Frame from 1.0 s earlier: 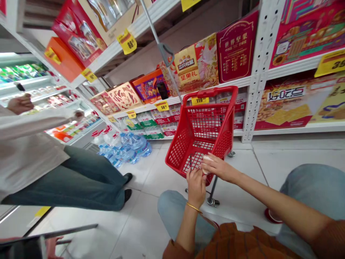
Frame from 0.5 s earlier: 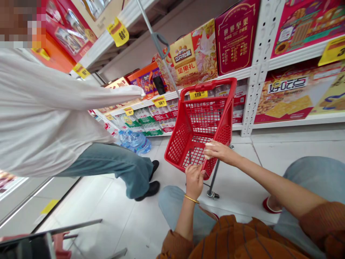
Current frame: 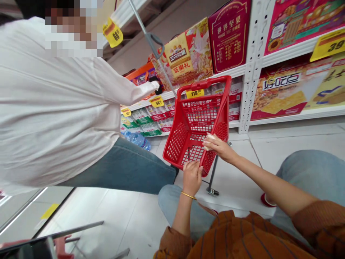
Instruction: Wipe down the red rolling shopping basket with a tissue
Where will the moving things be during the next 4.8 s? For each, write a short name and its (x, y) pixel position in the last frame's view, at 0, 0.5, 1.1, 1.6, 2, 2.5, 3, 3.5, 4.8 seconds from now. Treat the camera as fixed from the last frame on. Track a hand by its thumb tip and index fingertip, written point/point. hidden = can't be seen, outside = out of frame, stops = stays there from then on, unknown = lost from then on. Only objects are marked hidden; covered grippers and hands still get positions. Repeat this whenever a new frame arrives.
crumpled white tissue: (208, 143) (203, 151) (214, 142) (207, 153) (207, 159) (206, 149) (204, 157) (212, 152) (211, 153)
left hand: (201, 167)/(202, 162) (200, 167)/(201, 157) (202, 162)/(202, 152) (202, 160)/(202, 149) (201, 159)/(199, 149) (201, 159)/(199, 150) (200, 158)/(198, 150) (200, 159)/(197, 149) (204, 152)/(200, 140)
right hand: (209, 149)/(201, 146) (205, 155)/(198, 152) (213, 146)/(211, 136) (206, 163)/(205, 151) (205, 173)/(203, 164) (203, 153)/(209, 141) (205, 165)/(206, 154) (211, 158)/(213, 147) (210, 160)/(212, 148)

